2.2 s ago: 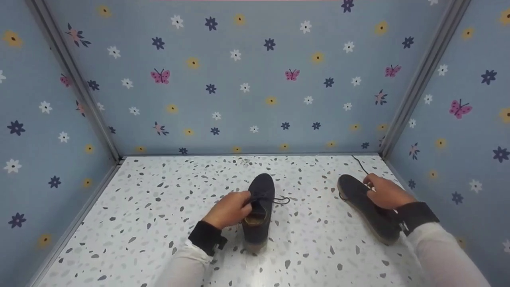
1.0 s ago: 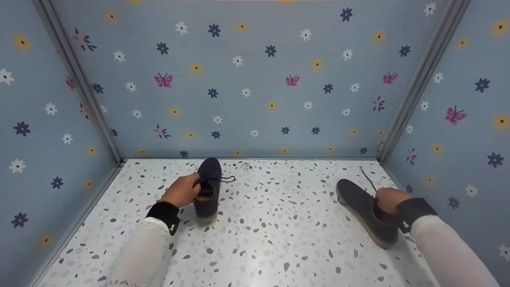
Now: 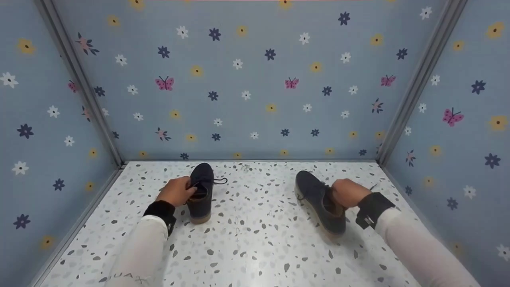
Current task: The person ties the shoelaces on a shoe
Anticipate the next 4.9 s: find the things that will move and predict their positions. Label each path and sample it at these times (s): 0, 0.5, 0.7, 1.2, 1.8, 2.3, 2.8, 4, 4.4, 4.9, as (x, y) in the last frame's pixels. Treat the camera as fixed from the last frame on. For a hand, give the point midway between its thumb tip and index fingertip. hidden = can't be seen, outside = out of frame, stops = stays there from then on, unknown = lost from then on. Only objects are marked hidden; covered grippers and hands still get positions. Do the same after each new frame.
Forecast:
dark navy shoe: (320, 205) (290, 208) (283, 212) (278, 217) (275, 216) (278, 214) (278, 219) stops
dark shoelace: (328, 189) (297, 193) (290, 197) (282, 200) (279, 198) (272, 197) (266, 200) (275, 208) stops
left hand: (187, 186) (200, 178) (225, 185) (253, 198) (251, 200) (246, 191) (241, 188) (238, 199) (239, 204) (240, 199)
right hand: (328, 193) (298, 197) (291, 200) (283, 204) (279, 203) (284, 201) (282, 207) (305, 192) (311, 194) (314, 198)

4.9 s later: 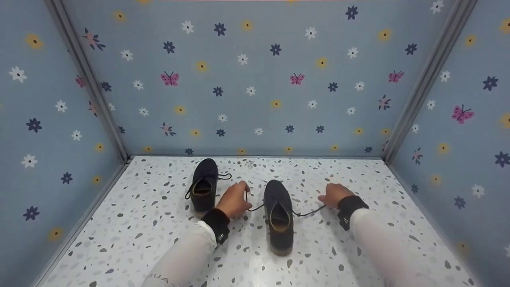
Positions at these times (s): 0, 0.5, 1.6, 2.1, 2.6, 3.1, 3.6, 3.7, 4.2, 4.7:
dark shoelace: (279, 205) (279, 205) (280, 203) (280, 202) (280, 201) (280, 202) (281, 202) (280, 202) (289, 203) (294, 201)
left hand: (244, 195) (243, 200) (248, 195) (249, 186) (249, 180) (250, 179) (251, 178) (252, 176) (257, 174) (269, 171)
right hand: (318, 195) (318, 201) (317, 205) (316, 204) (316, 204) (316, 199) (318, 182) (318, 180) (312, 169) (308, 161)

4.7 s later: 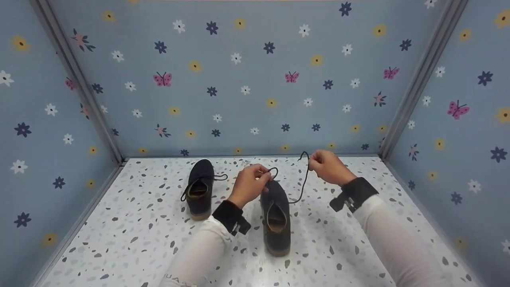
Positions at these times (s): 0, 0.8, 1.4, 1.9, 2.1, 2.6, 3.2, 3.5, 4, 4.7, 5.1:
dark shoelace: (290, 201) (292, 197) (291, 190) (286, 186) (285, 186) (287, 186) (284, 186) (284, 186) (285, 187) (286, 190) (287, 192)
left hand: (265, 171) (272, 185) (271, 187) (276, 188) (276, 188) (279, 190) (279, 192) (279, 191) (277, 185) stops
right hand: (304, 160) (302, 158) (298, 151) (294, 143) (292, 141) (289, 142) (285, 139) (287, 144) (288, 162) (288, 185) (286, 204)

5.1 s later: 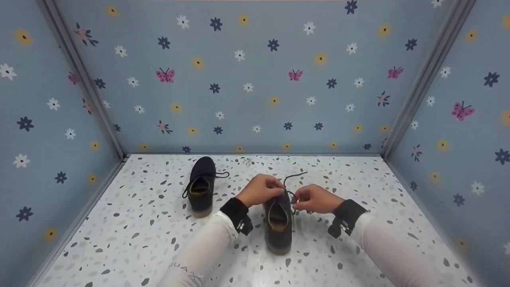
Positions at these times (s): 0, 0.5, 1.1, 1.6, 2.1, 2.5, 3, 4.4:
right hand: (288, 202) (295, 207) (304, 207) (302, 198) (298, 195) (302, 187) (302, 191) (281, 199)

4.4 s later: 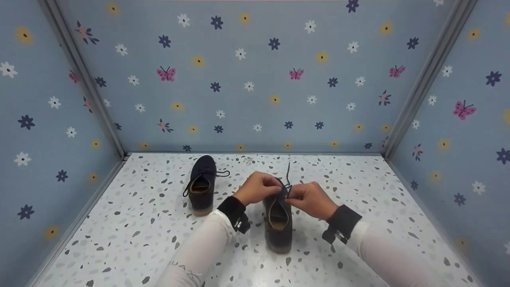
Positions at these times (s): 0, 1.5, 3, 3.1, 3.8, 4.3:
right hand: (281, 198) (297, 194) (286, 187) (287, 185) (295, 175) (296, 174)

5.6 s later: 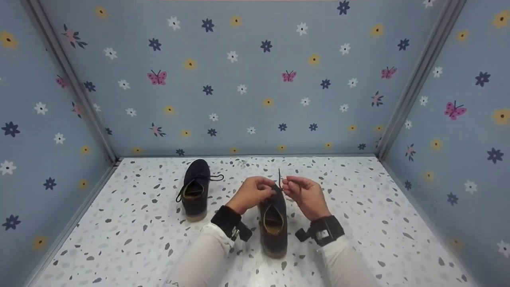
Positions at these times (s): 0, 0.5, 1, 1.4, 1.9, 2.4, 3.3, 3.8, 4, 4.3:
dark shoelace: (280, 188) (280, 190) (279, 190) (277, 191) (273, 194) (272, 197) (273, 200) stops
left hand: (270, 185) (269, 182) (262, 175) (252, 175) (253, 179) (248, 179) (241, 178) (240, 180) stops
right hand: (282, 176) (286, 175) (286, 174) (288, 174) (289, 175) (286, 177) (299, 172) stops

